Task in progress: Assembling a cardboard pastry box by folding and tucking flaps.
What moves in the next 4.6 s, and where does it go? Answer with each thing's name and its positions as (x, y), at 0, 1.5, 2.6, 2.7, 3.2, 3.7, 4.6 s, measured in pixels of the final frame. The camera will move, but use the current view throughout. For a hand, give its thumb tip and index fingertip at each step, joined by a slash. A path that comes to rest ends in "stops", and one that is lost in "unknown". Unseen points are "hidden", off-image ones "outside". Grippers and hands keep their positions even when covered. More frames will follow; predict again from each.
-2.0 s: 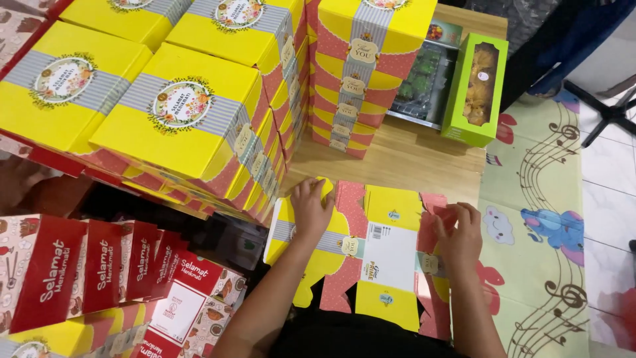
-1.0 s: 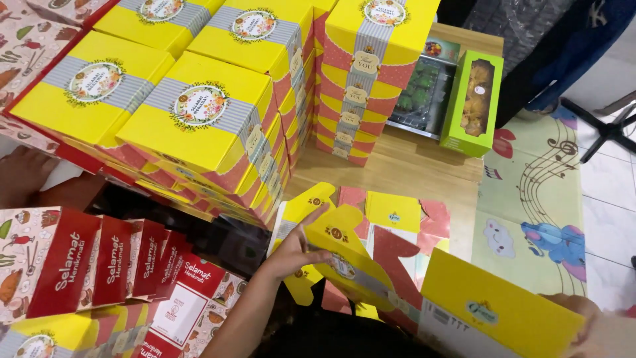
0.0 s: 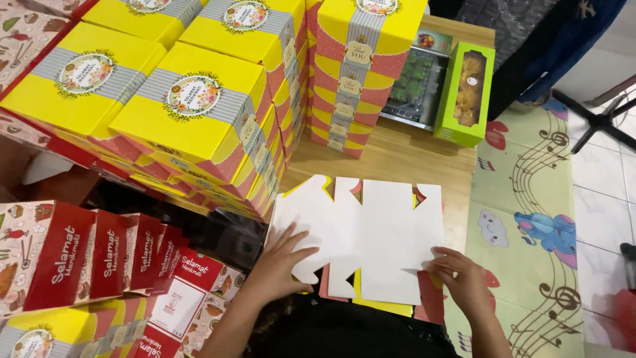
yellow and pink cardboard pastry box: (363, 239) (367, 235) (367, 231) (367, 231) (369, 230) (374, 230) (376, 229)
left hand: (312, 293)/(319, 251) (345, 213)/(327, 184) (342, 200)/(333, 182) (348, 201)/(335, 184) (346, 207)/(348, 191) (360, 212)/(363, 193) (363, 218)/(380, 206)
right hand: (428, 269)/(429, 265) (396, 234)/(408, 215) (419, 216)/(435, 195) (418, 213)/(434, 193) (431, 207)/(451, 192) (431, 208)/(450, 190) (420, 225)/(416, 209)

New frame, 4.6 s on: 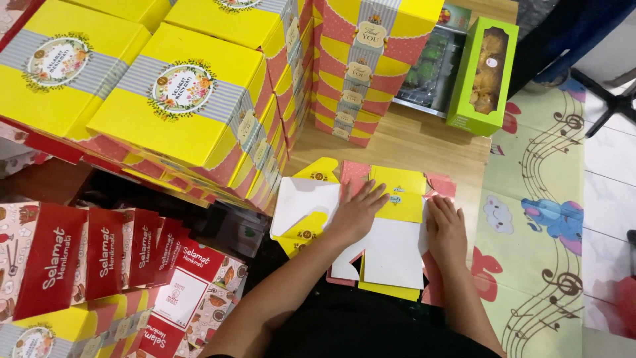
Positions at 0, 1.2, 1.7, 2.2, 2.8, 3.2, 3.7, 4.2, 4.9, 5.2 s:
yellow and pink cardboard pastry box: (383, 221) (376, 215) (377, 214) (368, 217) (366, 213) (370, 213) (369, 211) (370, 208) (364, 204) (361, 202)
left hand: (370, 210)/(387, 198) (385, 227)/(393, 205) (375, 226)/(383, 208) (303, 228)/(292, 211) (312, 200)/(299, 181) (305, 213)/(296, 189) (296, 235)/(302, 231) (377, 250)/(385, 229) (385, 237)/(377, 242) (385, 253)/(394, 219)
right hand: (428, 217)/(425, 200) (437, 210)/(418, 198) (393, 220)/(408, 196) (394, 219)/(409, 194) (394, 217)/(409, 192) (395, 216)/(410, 193) (450, 225)/(464, 204) (443, 247)/(445, 244) (416, 245)/(416, 239) (395, 247)/(396, 239)

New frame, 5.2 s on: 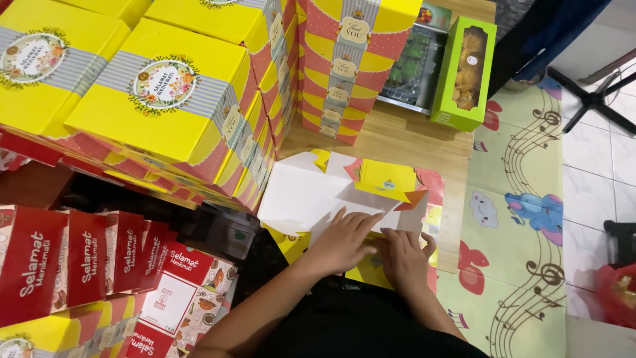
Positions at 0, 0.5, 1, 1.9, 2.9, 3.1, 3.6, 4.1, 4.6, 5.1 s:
yellow and pink cardboard pastry box: (350, 199) (352, 203) (350, 198) (353, 201) (350, 210) (349, 214) (349, 214) (360, 198) (362, 185) (369, 180)
left hand: (375, 249)/(383, 214) (314, 251)/(320, 243) (363, 226)/(363, 232) (390, 270)/(382, 241) (312, 209)/(316, 202) (310, 214)/(316, 198) (324, 247)/(320, 218) (328, 213)/(330, 182) (328, 200)/(329, 184) (338, 215)/(342, 180)
right hand: (385, 242)/(385, 234) (378, 236)/(383, 238) (374, 234)/(380, 239) (413, 235)/(414, 225) (369, 247)/(370, 241) (366, 251)/(367, 243) (367, 251)/(368, 244) (363, 230)/(358, 220) (338, 234)/(335, 212) (350, 222)/(351, 197)

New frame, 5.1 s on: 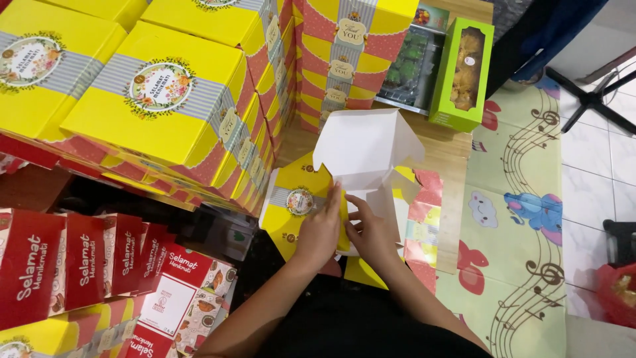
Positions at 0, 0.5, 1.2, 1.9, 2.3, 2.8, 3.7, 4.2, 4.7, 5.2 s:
yellow and pink cardboard pastry box: (366, 181) (376, 193) (383, 196) (358, 199) (357, 198) (361, 193) stops
left hand: (335, 217)/(339, 182) (339, 213)/(345, 197) (335, 227)/(342, 203) (355, 231)/(362, 206) (329, 235)/(330, 239) (327, 227)/(340, 220) (332, 228)/(345, 218) (333, 225)/(342, 221) (335, 226)/(345, 218) (338, 238)/(343, 223)
right hand: (347, 224)/(348, 198) (341, 227)/(346, 210) (360, 213)/(359, 206) (371, 244)/(365, 229) (366, 242)/(360, 235) (370, 227)/(367, 228) (364, 222)/(363, 221) (366, 220)/(362, 221) (366, 222)/(363, 222) (361, 225)/(359, 226)

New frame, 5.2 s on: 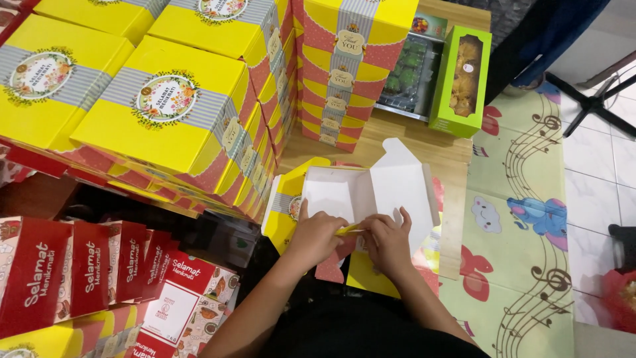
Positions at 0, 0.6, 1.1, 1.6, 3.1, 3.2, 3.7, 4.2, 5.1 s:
left hand: (341, 243)/(346, 228) (328, 237)/(347, 215) (332, 232)/(337, 226) (332, 228)/(335, 229) (348, 234)/(356, 228) (344, 230)/(354, 227) (342, 233)/(358, 222) (335, 239)/(351, 223) (321, 227)/(327, 224)
right hand: (364, 230)/(362, 232) (361, 229)/(360, 230) (357, 228)/(353, 231) (359, 230)/(356, 222) (370, 228)/(368, 229) (371, 227)/(370, 227) (357, 228)/(354, 227) (352, 230)/(352, 222) (355, 234)/(352, 229)

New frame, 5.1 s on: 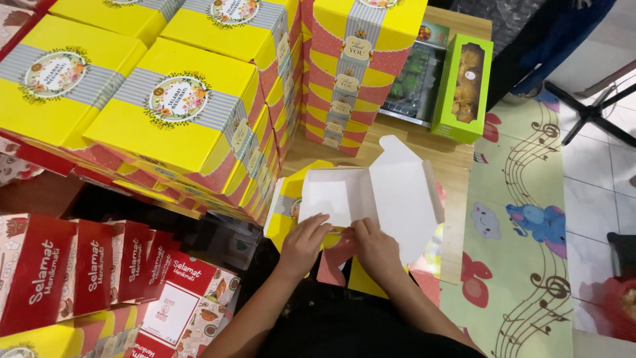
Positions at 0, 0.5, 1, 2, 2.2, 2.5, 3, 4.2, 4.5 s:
yellow and pink cardboard pastry box: (364, 199) (369, 200) (364, 210) (357, 211) (359, 207) (359, 215) (353, 208) (352, 200) (351, 199)
left hand: (325, 230)/(331, 227) (347, 238)/(353, 216) (321, 221)/(316, 200) (338, 212)/(327, 186) (320, 199)/(308, 170) (316, 194)/(321, 181) (320, 212)/(320, 180) (311, 212)/(323, 181) (312, 224)/(323, 187)
right hand: (358, 238)/(355, 233) (352, 244)/(347, 233) (374, 246)/(383, 238) (381, 225)/(394, 196) (401, 210)/(406, 185) (409, 202)/(408, 194) (382, 220)/(391, 191) (379, 215)/(377, 186) (388, 228)/(385, 196)

